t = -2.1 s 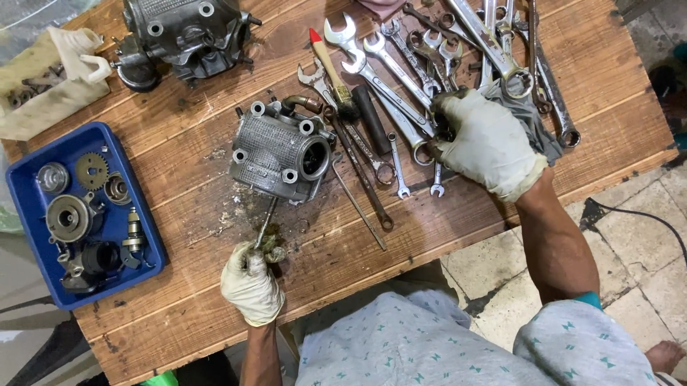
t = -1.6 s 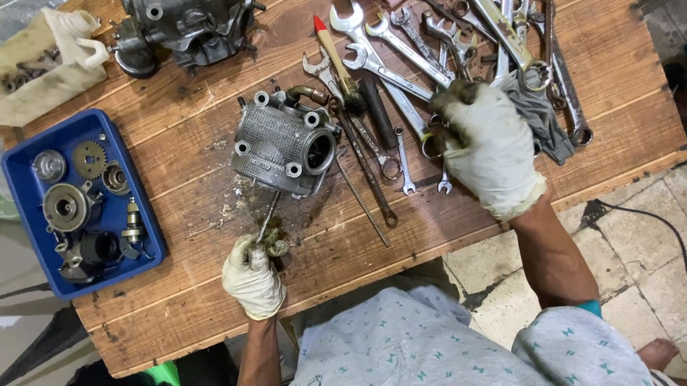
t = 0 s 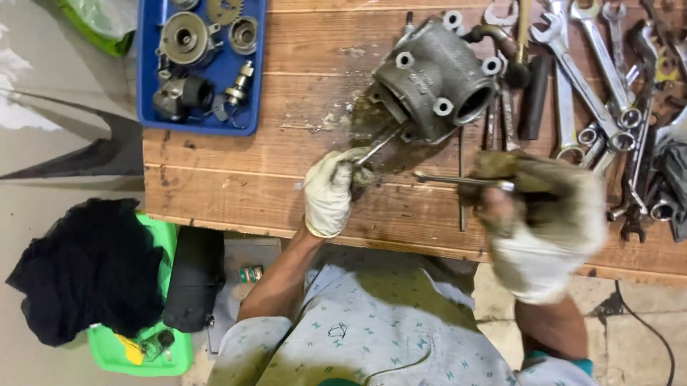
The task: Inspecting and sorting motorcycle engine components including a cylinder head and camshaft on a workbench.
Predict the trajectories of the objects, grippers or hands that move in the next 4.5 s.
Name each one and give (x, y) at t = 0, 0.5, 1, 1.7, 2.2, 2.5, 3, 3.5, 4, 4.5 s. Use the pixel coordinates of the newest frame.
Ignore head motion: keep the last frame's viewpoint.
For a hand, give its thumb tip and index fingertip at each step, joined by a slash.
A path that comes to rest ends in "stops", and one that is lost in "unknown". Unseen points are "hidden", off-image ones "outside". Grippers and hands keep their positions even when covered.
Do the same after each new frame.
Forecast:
long steel bolt: (378, 147) (382, 145) (393, 139) (391, 139) (390, 139) stops
small silver combination wrench: (462, 180) (378, 169) (359, 187) (352, 159) (348, 157) (349, 152) (348, 153) (354, 159) (353, 164) (354, 167)
large tarnished combination wrench: (505, 91) (505, 91) (505, 91) (505, 91) (505, 91) (522, 118) (558, 132) (410, 164) (401, 175) (424, 157)
left hand: (347, 163)/(359, 152) (349, 165)/(356, 151) (366, 178)/(365, 134) (377, 147)/(378, 131) (371, 153)/(368, 145) (368, 155)/(358, 145) (359, 156)/(354, 148) (349, 152)/(353, 127) (371, 153)/(359, 132) (382, 148)/(367, 138)
right hand: (494, 187)/(529, 175) (395, 170)/(414, 164) (352, 193)/(353, 174) (471, 175)/(483, 157) (507, 155)/(526, 149) (518, 171)/(519, 155) (545, 201)/(546, 185) (435, 200)/(439, 180) (416, 203)/(417, 186) (426, 202)/(429, 188)

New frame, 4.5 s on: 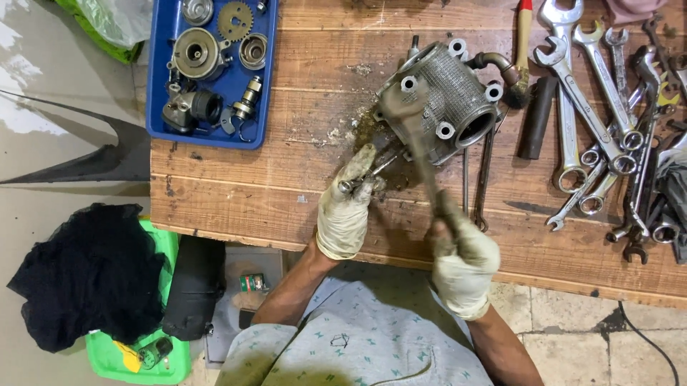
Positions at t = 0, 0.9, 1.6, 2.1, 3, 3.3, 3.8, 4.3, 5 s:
long steel bolt: (389, 162) (386, 168) (384, 172) (384, 171) (383, 176) (377, 179) (383, 175) (373, 185) (376, 183)
small silver combination wrench: (356, 184) (359, 190) (354, 197) (354, 196) (350, 203) (347, 203) (332, 195) (341, 203) (340, 205)
large tarnished combination wrench: (426, 177) (426, 185) (405, 208) (402, 207) (397, 217) (437, 185) (389, 211) (414, 201) (375, 228)
left hand: (385, 167)/(370, 157) (382, 177)/(367, 164) (371, 186)/(363, 172) (368, 186)/(359, 174) (369, 192)/(361, 178) (363, 194)/(354, 177) (367, 184)/(355, 167) (366, 188)/(354, 169) (368, 194)/(358, 170)
right hand: (427, 222)/(430, 208) (434, 225)/(439, 206) (415, 232)/(415, 218) (416, 233)/(420, 217) (417, 237)/(421, 226) (449, 224)/(459, 206) (407, 244)/(417, 226) (423, 240)/(434, 224) (410, 251)/(416, 234)

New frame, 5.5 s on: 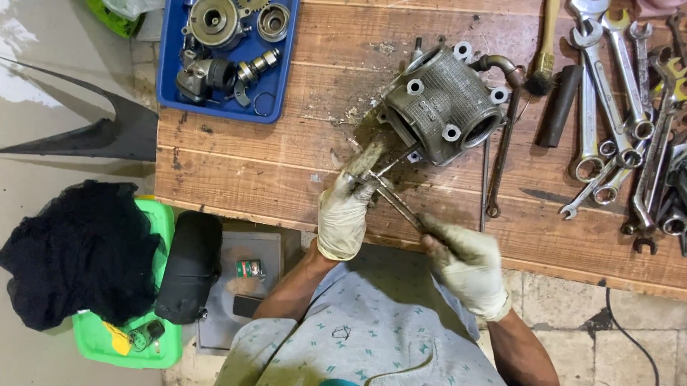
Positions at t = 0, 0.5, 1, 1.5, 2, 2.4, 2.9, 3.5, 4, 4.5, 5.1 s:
grey metal cylinder head: (443, 105) (443, 105) (443, 105) (443, 105) (440, 99) (443, 93) (431, 98) (441, 111) stops
long steel bolt: (395, 162) (395, 161) (404, 153) (385, 151) (385, 142) (400, 138) (379, 138) (400, 150) (400, 156) stops
small silver combination wrench: (359, 181) (359, 186) (377, 201) (376, 202) (400, 201) (428, 196) (384, 179) (357, 182) (352, 177) (350, 174) (358, 181)
large tarnished combination wrench: (399, 207) (410, 200) (523, 166) (490, 106) (443, 19) (465, 64) (487, 111) (509, 157) (526, 160) (536, 187) (385, 191)
left hand: (391, 177)/(384, 150) (387, 183)/(380, 155) (377, 191)/(386, 171) (367, 187)/(367, 164) (371, 161)/(390, 191) (395, 163)/(389, 171) (362, 172)/(360, 149) (369, 176)/(369, 158) (369, 176)/(373, 161) (366, 177)/(369, 154) (367, 180)/(365, 151)
right hand: (419, 235)/(424, 222) (439, 231)/(445, 218) (524, 208)/(536, 197) (401, 166)/(450, 102) (393, 140)/(441, 60) (397, 128)/(450, 50) (397, 136)/(448, 78) (487, 198)/(514, 170) (528, 202)/(534, 183) (515, 234)/(517, 212) (398, 217)/(389, 195)

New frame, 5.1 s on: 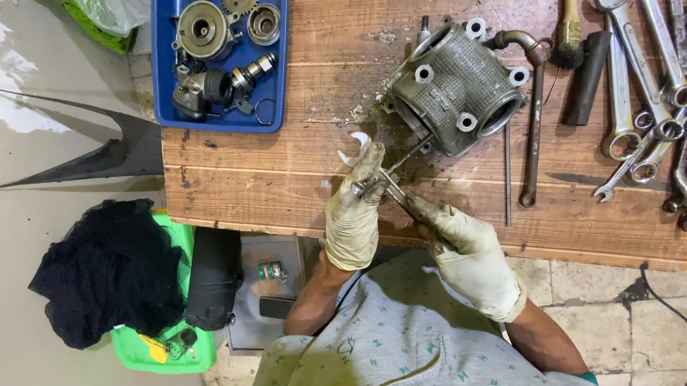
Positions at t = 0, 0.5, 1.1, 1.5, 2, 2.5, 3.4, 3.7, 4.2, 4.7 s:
grey metal cylinder head: (453, 90) (453, 90) (453, 90) (453, 90) (453, 90) (453, 90) (453, 90) (453, 90) (428, 107) (443, 97)
long steel bolt: (408, 157) (405, 160) (395, 168) (399, 166) (393, 173) (396, 173) (395, 178) (407, 177) (398, 172) (437, 177)
small silver combination wrench: (368, 184) (369, 190) (363, 194) (359, 195) (355, 201) (351, 204) (348, 213) (369, 220) (363, 217) (466, 262)
large tarnished combination wrench: (398, 195) (460, 166) (437, 182) (418, 184) (425, 180) (410, 197) (542, 160) (566, 134) (564, 191) (564, 191)
left hand: (378, 182)/(373, 152) (363, 189)/(372, 158) (368, 187)/(367, 161) (366, 189)/(367, 162) (354, 197)/(354, 174) (368, 191)/(358, 173) (366, 205)/(358, 184) (375, 213)/(372, 194) (367, 203)/(354, 192) (450, 207)/(458, 224)
right hand: (415, 219)/(403, 198) (443, 212)/(449, 189) (418, 226)/(410, 213) (432, 219)/(431, 202) (456, 229)/(456, 216) (420, 232)/(421, 213) (524, 203)/(547, 197) (575, 198)/(574, 152) (400, 171)/(472, 82) (424, 160)/(475, 52)

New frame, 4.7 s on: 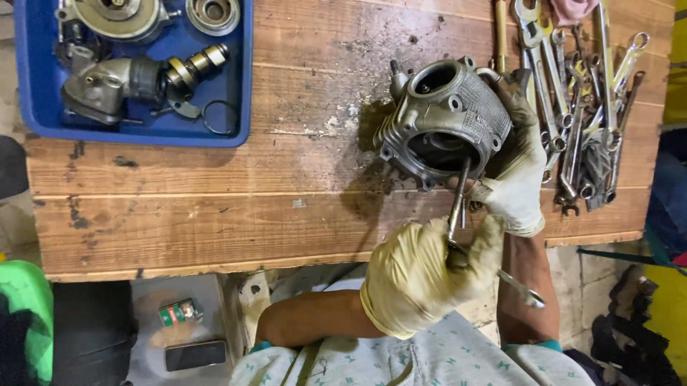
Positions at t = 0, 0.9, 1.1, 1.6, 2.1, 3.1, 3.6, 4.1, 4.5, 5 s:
grey metal cylinder head: (447, 120) (431, 97) (433, 92) (421, 98) stops
long steel bolt: (458, 198) (415, 159) (399, 157) (398, 163) (400, 164) (403, 163) (391, 172) (394, 171) (391, 171) (380, 182)
small silver combination wrench: (505, 278) (386, 199) (363, 195) (352, 197) (351, 191) (360, 193) (361, 196) (356, 199) (345, 206) (337, 190)
large tarnished combination wrench: (510, 198) (510, 198) (510, 198) (507, 162) (506, 162) (423, 195) (440, 187) (449, 179) (423, 203) (425, 191)
left hand: (491, 228)/(475, 240) (371, 221)/(380, 180) (329, 217)/(345, 185) (347, 190)/(362, 178) (356, 185)/(362, 169) (381, 182)/(369, 162) (376, 187)/(359, 167) (372, 190)/(353, 171) (367, 196)/(347, 177) (361, 191)/(340, 176)
right hand: (457, 183)/(498, 84) (430, 144)/(504, 78) (431, 148)/(513, 80) (497, 209)/(518, 192) (481, 209)/(494, 188) (439, 229)/(437, 200) (455, 218)/(454, 201) (451, 226)/(449, 205) (436, 232)/(438, 212) (443, 224)/(442, 205)

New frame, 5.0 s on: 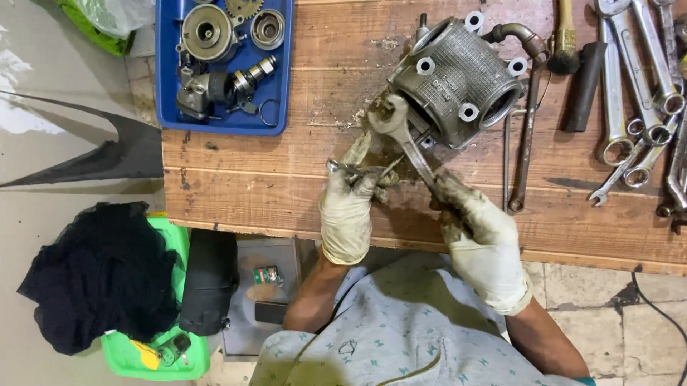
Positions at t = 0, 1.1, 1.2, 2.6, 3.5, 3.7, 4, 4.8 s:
long steel bolt: (394, 164) (405, 156) (404, 156) (401, 161) (405, 156) (417, 156) (390, 158) (398, 160)
small silver combination wrench: (350, 169) (366, 179) (365, 181) (357, 185) (363, 189) (382, 186) (365, 193) (351, 192)
large tarnished combination wrench: (423, 172) (478, 171) (402, 200) (417, 192) (403, 197) (409, 210) (413, 213) (403, 193)
left hand: (372, 171)/(356, 157) (390, 178)/(380, 155) (391, 177)/(378, 153) (382, 182)/(363, 157) (353, 183)/(360, 172) (380, 183)/(389, 159) (369, 193)/(364, 163) (352, 189)/(345, 168)
right hand: (442, 207)/(438, 187) (458, 214)/(457, 199) (440, 226)/(436, 207) (426, 226)/(420, 212) (427, 231)/(423, 216) (435, 243)/(435, 228) (426, 245)/(427, 225) (417, 229)/(414, 214)

